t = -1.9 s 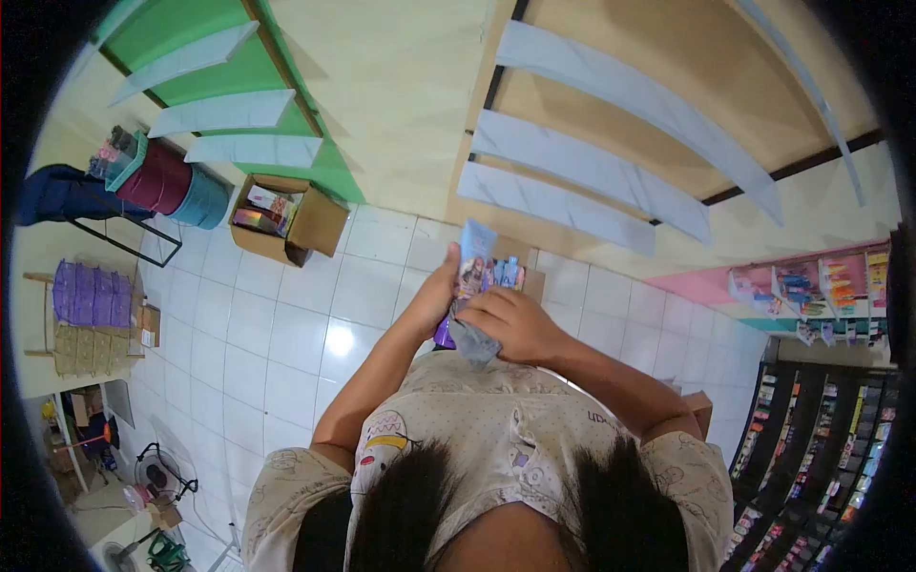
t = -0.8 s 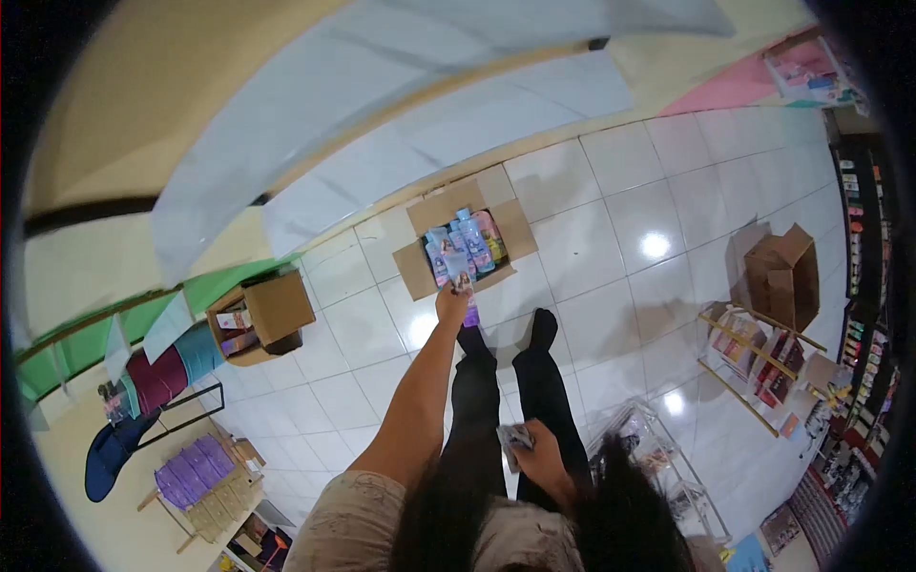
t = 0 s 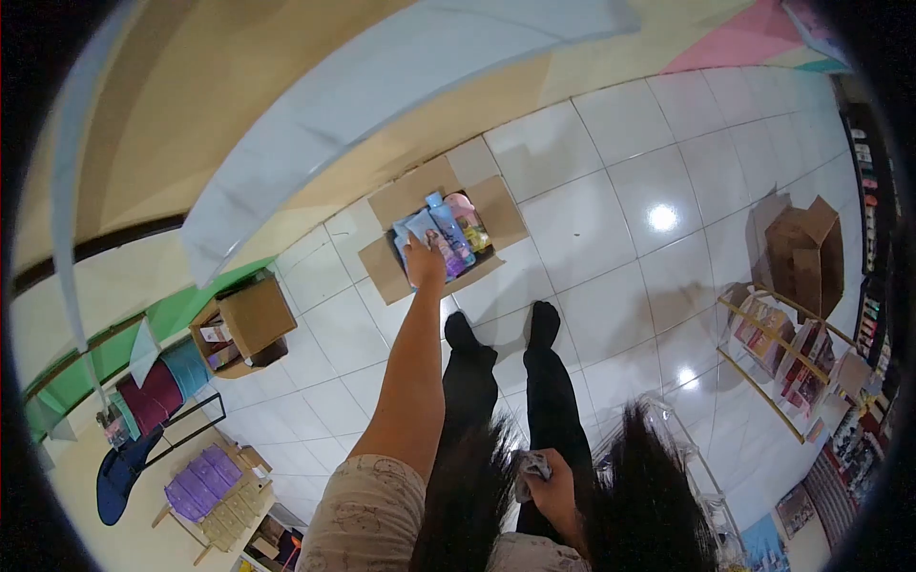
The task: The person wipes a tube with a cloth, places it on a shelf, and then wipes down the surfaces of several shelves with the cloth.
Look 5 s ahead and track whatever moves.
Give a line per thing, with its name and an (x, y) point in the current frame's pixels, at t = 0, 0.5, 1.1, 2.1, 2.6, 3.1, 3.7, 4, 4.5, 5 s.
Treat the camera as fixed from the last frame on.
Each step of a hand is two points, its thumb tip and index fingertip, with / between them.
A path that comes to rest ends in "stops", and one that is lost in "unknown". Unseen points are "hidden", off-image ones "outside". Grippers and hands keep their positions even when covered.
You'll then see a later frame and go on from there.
blue and purple tube: hidden hidden hidden hidden hidden hidden outside (330, 490) (439, 256) (450, 227)
gray cloth: (532, 468) (455, 539) hidden hidden hidden hidden outside (351, 529) (478, 263) (477, 244)
left hand: (435, 242)/(411, 231) (236, 451)/(233, 439) unknown
right hand: (522, 468)/(527, 459) (433, 541)/(447, 526) unknown

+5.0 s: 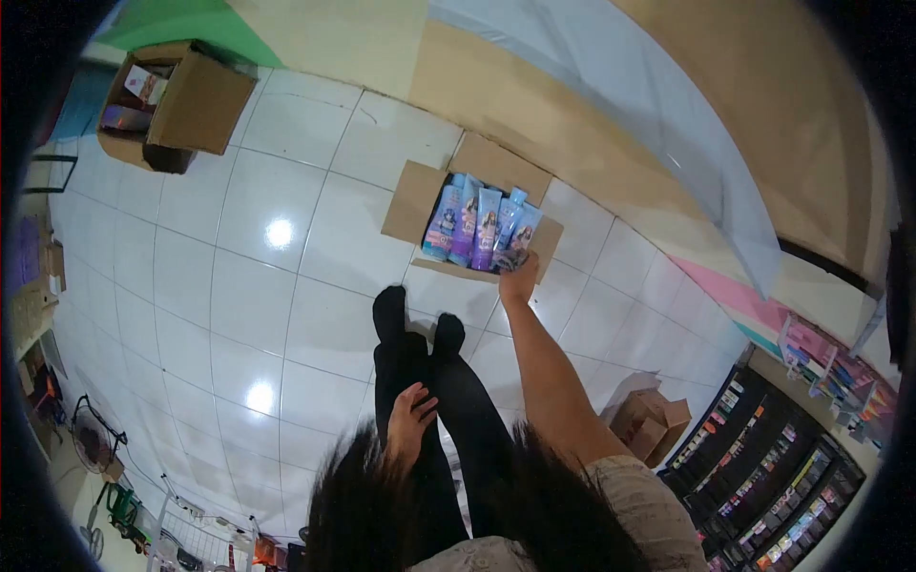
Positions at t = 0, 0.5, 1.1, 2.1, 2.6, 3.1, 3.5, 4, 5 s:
gray cloth: (511, 260) (523, 306) (122, 200) hidden hidden hidden hidden hidden hidden
left hand: (409, 391)/(418, 385) (341, 446)/(359, 432) unknown
right hand: (506, 263)/(527, 250) (513, 306)/(533, 302) (105, 221)/(135, 176) unknown

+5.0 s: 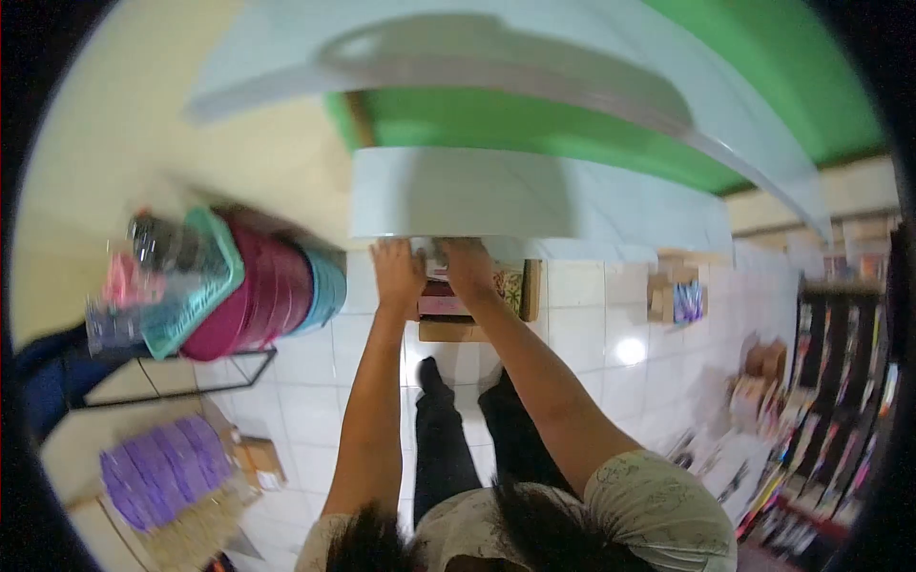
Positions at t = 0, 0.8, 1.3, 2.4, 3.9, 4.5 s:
gray cloth: (437, 257) (615, 253) (576, 246) (609, 251) (699, 220) (661, 214)
left hand: (421, 252)/(403, 233) (426, 247)/(396, 229) (418, 246)/(389, 225) (419, 245)/(392, 225) (374, 172)/(353, 155) (408, 243)/(371, 151)
right hand: (454, 254)/(455, 242) (612, 255)/(615, 236) (576, 249)/(571, 239) (611, 251)/(608, 237) (700, 215)/(702, 198) (663, 214)/(668, 200)

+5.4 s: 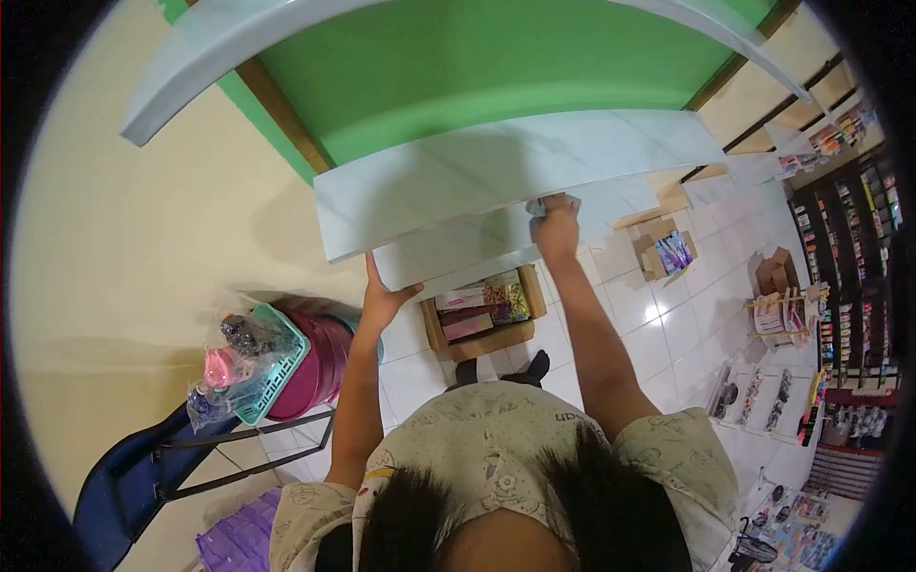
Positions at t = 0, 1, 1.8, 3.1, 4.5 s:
gray cloth: (544, 209) (390, 259) (415, 240) (625, 204) (703, 131)
left hand: (419, 288)/(371, 239) (396, 296)/(368, 244) (366, 276)/(355, 257) (429, 251)/(422, 222) (291, 234)/(288, 195)
right hand: (538, 225)/(535, 197) (396, 291)/(375, 267) (419, 255)/(410, 231) (626, 225)/(622, 200) (716, 146)/(706, 125)

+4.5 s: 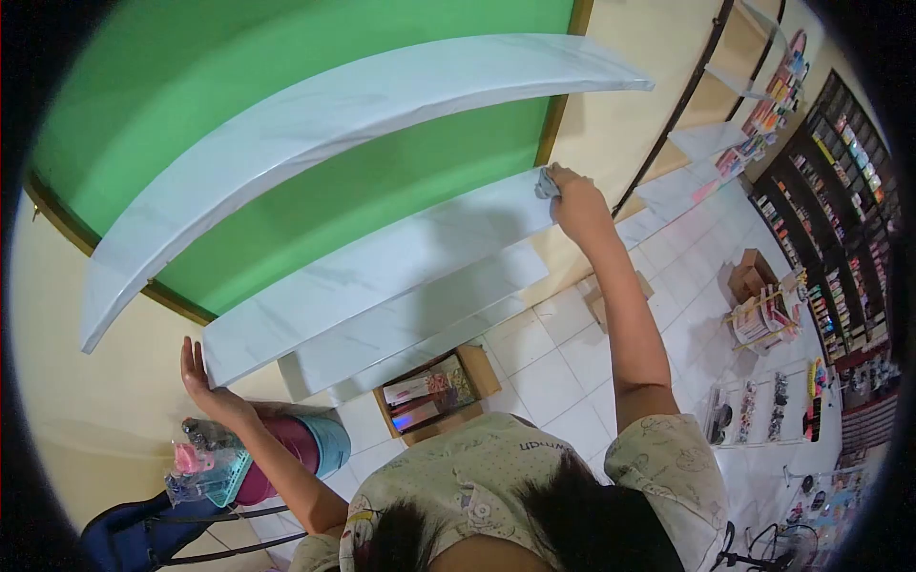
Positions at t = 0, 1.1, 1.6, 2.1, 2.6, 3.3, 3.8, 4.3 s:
gray cloth: (547, 186) (497, 195) (538, 180) (428, 250) (286, 349) (204, 375) (208, 360) (386, 243)
left hand: (185, 374)/(186, 344) (199, 360)/(212, 340) (200, 361)/(212, 340) (199, 360)/(208, 336) (197, 361)/(207, 336) (191, 371)/(187, 338) (189, 384)/(183, 342) (196, 373)/(172, 353)
right hand: (567, 197)/(551, 178) (518, 202)/(497, 186) (552, 183)/(551, 180) (439, 267)/(421, 248) (302, 363)/(275, 344) (205, 376)/(192, 362) (219, 356)/(193, 341) (392, 256)/(377, 230)

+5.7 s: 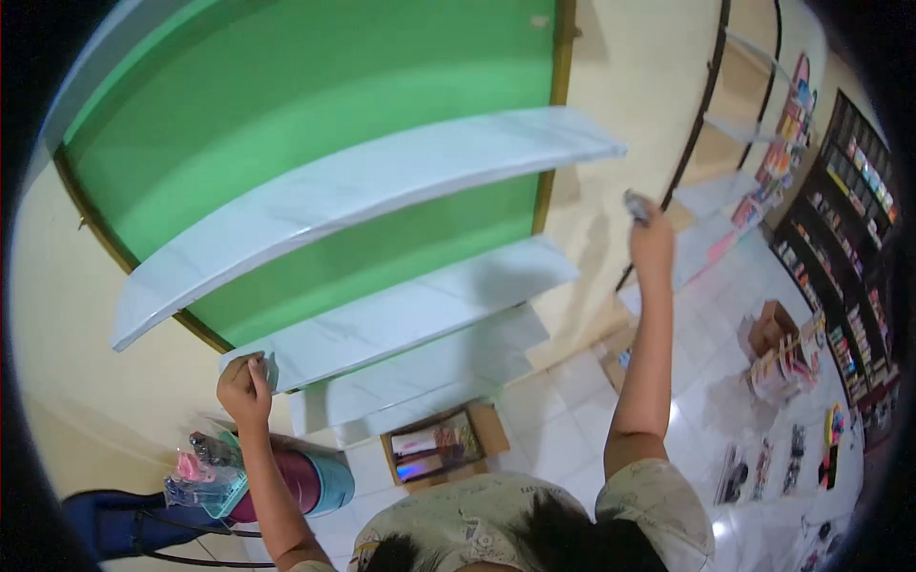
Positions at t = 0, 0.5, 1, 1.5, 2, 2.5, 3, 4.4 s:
gray cloth: (635, 207) (548, 109) (551, 121) (493, 139) (218, 233) (131, 292) (110, 331) (275, 193)
left hand: (252, 358)/(257, 358) (122, 355)/(91, 343) (107, 345)/(111, 308) (112, 347)/(114, 308) (110, 349)/(116, 310) (116, 344)/(112, 311) (124, 344)/(116, 311) (115, 341)/(111, 313)
right hand: (637, 216)/(632, 196) (572, 115)/(554, 102) (581, 126)/(539, 112) (521, 142)/(487, 127) (166, 274)/(173, 270) (137, 292)/(137, 281) (115, 329)/(113, 319) (271, 188)/(285, 185)

